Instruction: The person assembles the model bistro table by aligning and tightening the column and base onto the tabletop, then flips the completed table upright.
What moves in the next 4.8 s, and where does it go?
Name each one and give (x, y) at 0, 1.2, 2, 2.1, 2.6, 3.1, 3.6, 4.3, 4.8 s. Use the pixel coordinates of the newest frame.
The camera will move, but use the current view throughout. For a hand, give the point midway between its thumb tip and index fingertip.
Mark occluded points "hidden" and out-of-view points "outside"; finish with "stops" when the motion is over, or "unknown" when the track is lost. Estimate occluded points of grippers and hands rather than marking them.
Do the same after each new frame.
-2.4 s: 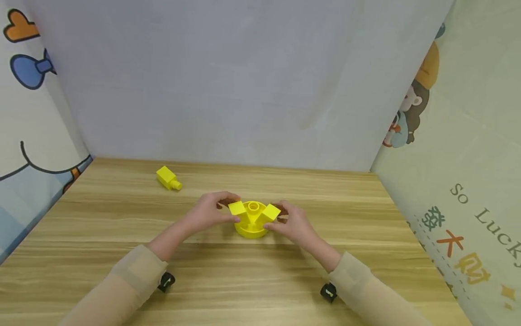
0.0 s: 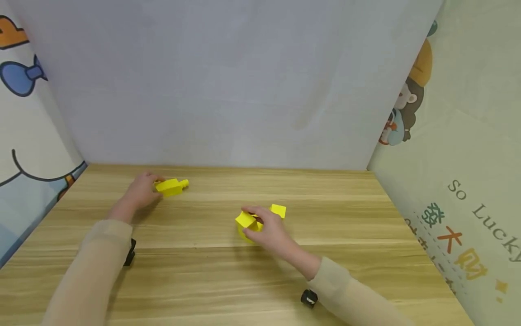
yellow round tabletop with two attached legs: (253, 226) (264, 228) (261, 222) (261, 222) (261, 221) (261, 221) (260, 221) (257, 216) (256, 216)
yellow square leg with threaded tip: (171, 187) (180, 194) (216, 198) (222, 198) (240, 206) (244, 206) (249, 204) (244, 200) (245, 198)
left hand: (166, 185) (177, 190) (212, 193) (218, 194) (236, 199) (244, 196) (251, 197) (242, 196) (245, 192)
right hand: (241, 216) (270, 224) (275, 212) (275, 211) (272, 210) (269, 210) (270, 210) (266, 205) (266, 205)

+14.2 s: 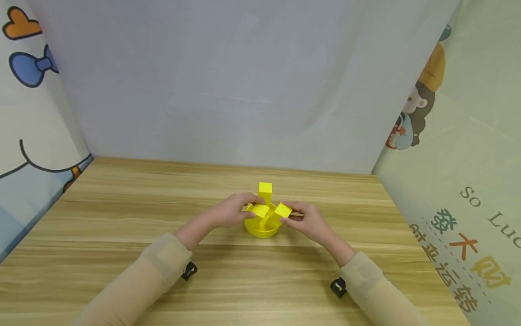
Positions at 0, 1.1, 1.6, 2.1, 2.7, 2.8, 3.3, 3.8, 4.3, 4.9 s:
yellow round tabletop with two attached legs: (263, 223) (263, 222) (263, 222) (262, 223) (263, 215) (262, 214) (267, 211) (274, 211) (277, 209) (268, 219)
yellow square leg with threaded tip: (259, 214) (252, 216) (251, 214) (251, 213) (254, 198) (253, 196) (254, 193) (258, 190) (260, 184) (247, 187)
left hand: (258, 207) (251, 210) (251, 211) (250, 209) (252, 193) (252, 191) (253, 184) (255, 184) (254, 207) (263, 215)
right hand: (277, 209) (277, 208) (277, 208) (277, 208) (281, 205) (280, 208) (275, 213) (284, 209) (288, 205) (279, 205)

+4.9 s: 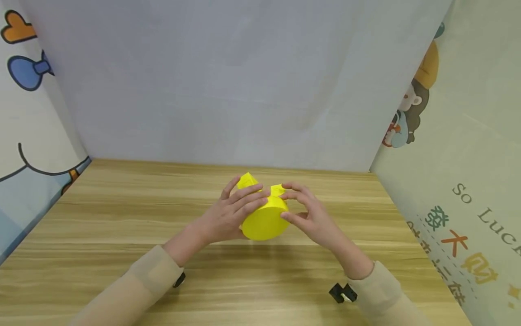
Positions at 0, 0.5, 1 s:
yellow round tabletop with two attached legs: (265, 218) (260, 203) hidden
left hand: (260, 214) (252, 202) unknown

